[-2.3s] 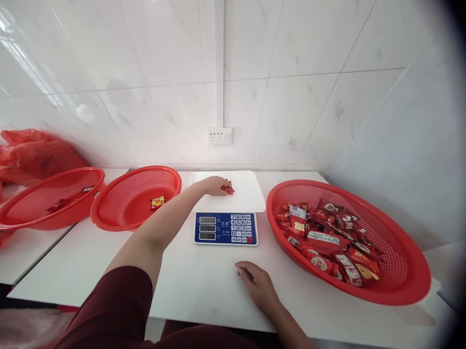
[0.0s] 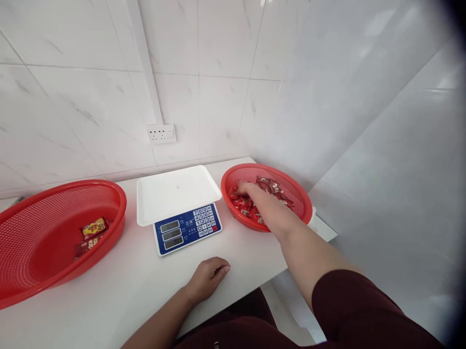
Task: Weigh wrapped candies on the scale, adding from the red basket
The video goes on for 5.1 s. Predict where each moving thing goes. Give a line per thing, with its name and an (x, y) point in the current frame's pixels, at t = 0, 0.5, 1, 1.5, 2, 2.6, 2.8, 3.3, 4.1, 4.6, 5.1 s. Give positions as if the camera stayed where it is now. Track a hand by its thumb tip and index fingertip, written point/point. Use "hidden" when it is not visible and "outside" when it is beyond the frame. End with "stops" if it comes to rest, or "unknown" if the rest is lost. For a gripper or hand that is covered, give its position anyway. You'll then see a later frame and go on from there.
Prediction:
white and green candy packet: hidden hidden hidden (254, 182) (210, 210) (192, 228) (189, 202) (178, 194) stops
small red LOVE candy packet: hidden hidden hidden hidden hidden hidden (178, 230) (188, 246) (196, 194) stops
red GOOD candy packet: hidden hidden hidden (244, 179) (222, 202) (185, 238) (170, 253) (187, 270) (193, 258) (186, 202) (186, 203)
red candy packet with white label: hidden hidden hidden hidden hidden hidden hidden (179, 279) (183, 267) (169, 263) (179, 246)
left hand: (230, 269)/(233, 273) (230, 267)/(232, 272) (226, 265)/(230, 267) (229, 255)/(228, 240) (214, 228)/(199, 203) (173, 232)/(177, 223) (160, 236)/(171, 228) (184, 254)/(188, 242) (183, 246)/(177, 229) (168, 246)/(166, 236) (170, 240)/(172, 227)

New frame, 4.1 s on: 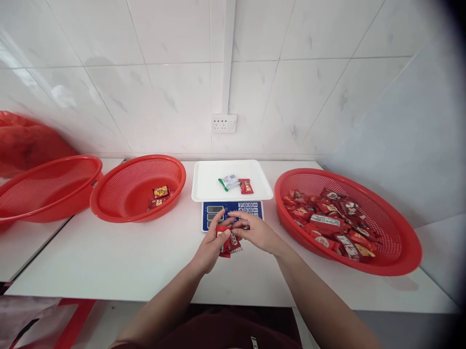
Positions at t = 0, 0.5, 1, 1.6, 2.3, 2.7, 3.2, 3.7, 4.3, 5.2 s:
red GOOD candy packet: (234, 242) (236, 189) stops
red candy packet with white label: (224, 246) (212, 238) (224, 227) (238, 170) stops
small orange-red wrapped candy: hidden hidden hidden hidden hidden hidden hidden hidden (248, 174) (212, 187)
left hand: (228, 228)/(224, 212) (214, 223)/(212, 215) (218, 219)/(220, 209) (216, 232)/(220, 230) (244, 258)/(249, 261) (251, 258)/(254, 258) (253, 259)/(254, 258) (251, 258)/(253, 258) (248, 259)/(253, 259) (230, 226)/(235, 224)
right hand: (232, 230)/(226, 216) (240, 199)/(243, 189) (224, 236)/(224, 237) (241, 174)/(239, 175) (293, 240)/(284, 230) (309, 254)/(295, 242) (312, 193)/(315, 199) (287, 188)/(294, 194) (248, 175)/(245, 172) (260, 265)/(255, 262)

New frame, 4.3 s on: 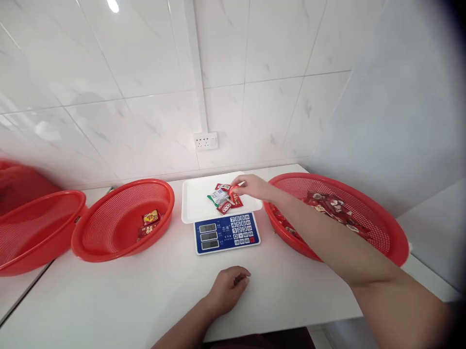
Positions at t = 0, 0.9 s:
small orange-red wrapped candy: (233, 189) (200, 207)
left hand: (248, 279)/(253, 278) (223, 246)/(229, 243)
right hand: (234, 190)/(231, 187) (260, 284)/(255, 282)

